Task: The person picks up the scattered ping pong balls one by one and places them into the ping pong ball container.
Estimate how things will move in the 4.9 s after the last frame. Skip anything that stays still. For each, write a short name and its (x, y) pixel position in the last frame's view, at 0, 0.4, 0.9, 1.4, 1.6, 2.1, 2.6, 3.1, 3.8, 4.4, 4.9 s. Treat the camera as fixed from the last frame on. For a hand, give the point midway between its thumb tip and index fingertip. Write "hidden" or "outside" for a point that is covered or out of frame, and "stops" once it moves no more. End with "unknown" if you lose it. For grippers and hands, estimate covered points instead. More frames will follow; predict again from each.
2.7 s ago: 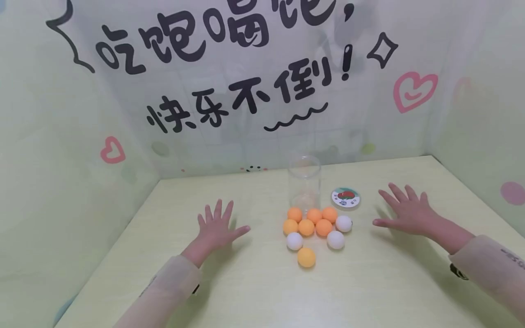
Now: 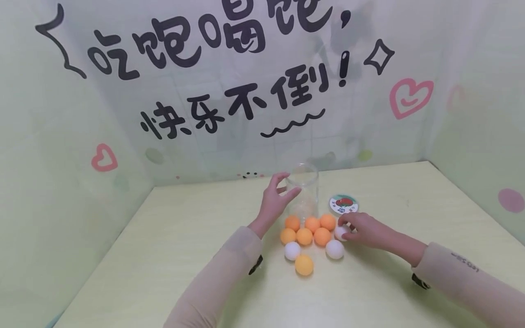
white ping pong ball: (342, 232) (344, 233) (349, 229) (352, 219) (351, 211) (339, 173) (312, 160) (309, 164) (306, 166) (307, 200) (307, 200)
right hand: (332, 234) (335, 232) (339, 228) (343, 220) (343, 211) (330, 175) (304, 160) (301, 164) (299, 165) (305, 165) (320, 182)

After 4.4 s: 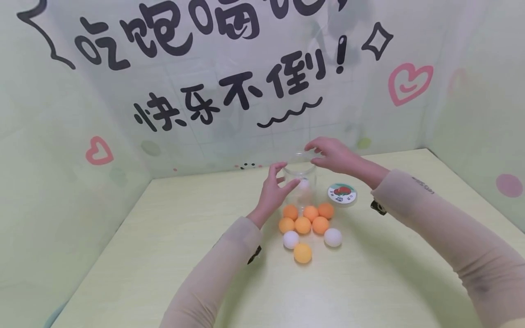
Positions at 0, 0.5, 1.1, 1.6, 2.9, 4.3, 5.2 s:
orange ping pong ball: (326, 211) (326, 211) (326, 211) (324, 211) (329, 194) (305, 159) (295, 204)
right hand: (302, 156) (317, 173) (315, 207) (315, 211) (321, 194) (294, 161) (299, 161)

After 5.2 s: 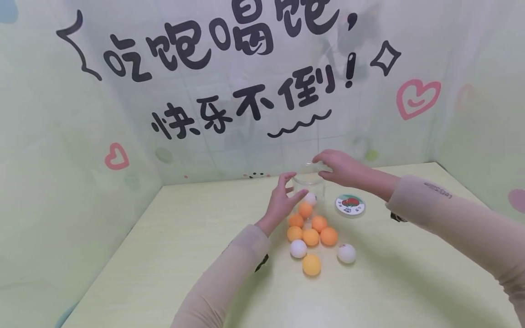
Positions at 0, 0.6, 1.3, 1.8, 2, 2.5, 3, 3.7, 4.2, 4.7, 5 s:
white ping pong ball: (346, 254) (346, 254) (334, 246) (334, 248) (334, 248) (336, 233) (336, 199) (322, 169) (311, 169) (316, 205) (316, 205)
right hand: (309, 169) (326, 225) (326, 248) (326, 249) (326, 249) (327, 237) (327, 202) (314, 170) (302, 171) stops

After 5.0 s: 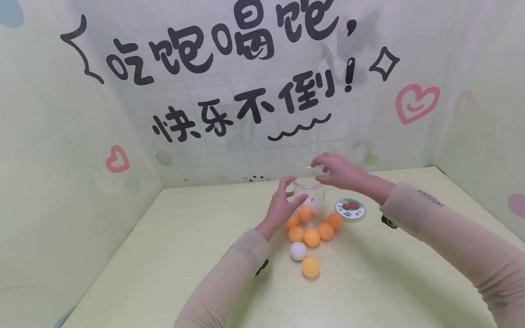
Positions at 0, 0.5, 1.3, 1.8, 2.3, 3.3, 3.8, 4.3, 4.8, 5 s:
orange ping pong ball: (335, 221) (335, 221) (335, 221) (335, 221) (335, 221) (337, 212) (338, 200) (341, 185) (339, 173) (335, 169)
right hand: (307, 173) (318, 177) (324, 206) (324, 220) (323, 222) (327, 212) (328, 202) (330, 187) (327, 176) (324, 171)

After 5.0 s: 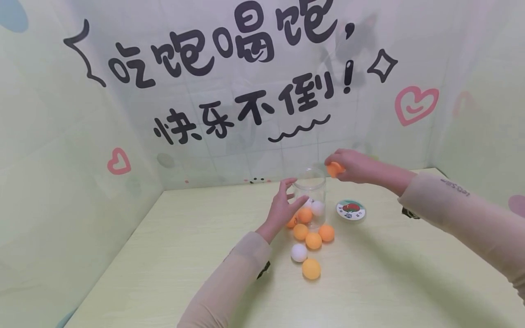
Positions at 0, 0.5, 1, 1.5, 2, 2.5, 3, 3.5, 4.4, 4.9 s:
orange ping pong ball: (335, 169) (323, 169) (308, 207) stops
orange ping pong ball: (326, 233) (326, 233) (326, 233) (326, 233) (326, 233) (326, 232) (328, 234) (330, 230) (334, 205) (335, 185)
right hand: (325, 171) (313, 171) (312, 171) (320, 185) (322, 208) (320, 230) (317, 236) (318, 232) (324, 208) (323, 189)

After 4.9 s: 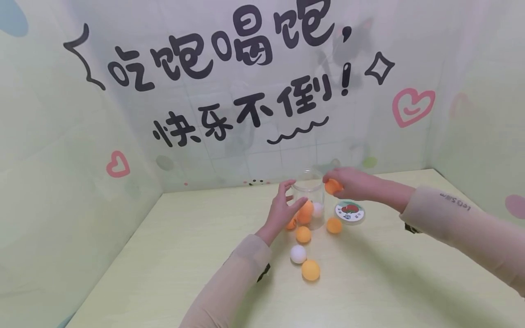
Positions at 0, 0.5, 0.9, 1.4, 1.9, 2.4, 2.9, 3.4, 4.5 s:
orange ping pong ball: (333, 186) (325, 175) (321, 172) (311, 196) stops
light orange ping pong ball: (334, 226) (334, 226) (334, 226) (334, 226) (334, 226) (334, 226) (324, 231) (328, 232) (347, 205)
right hand: (322, 190) (313, 178) (309, 175) (313, 173) (320, 187) (320, 205) (314, 230) (316, 235) (324, 216)

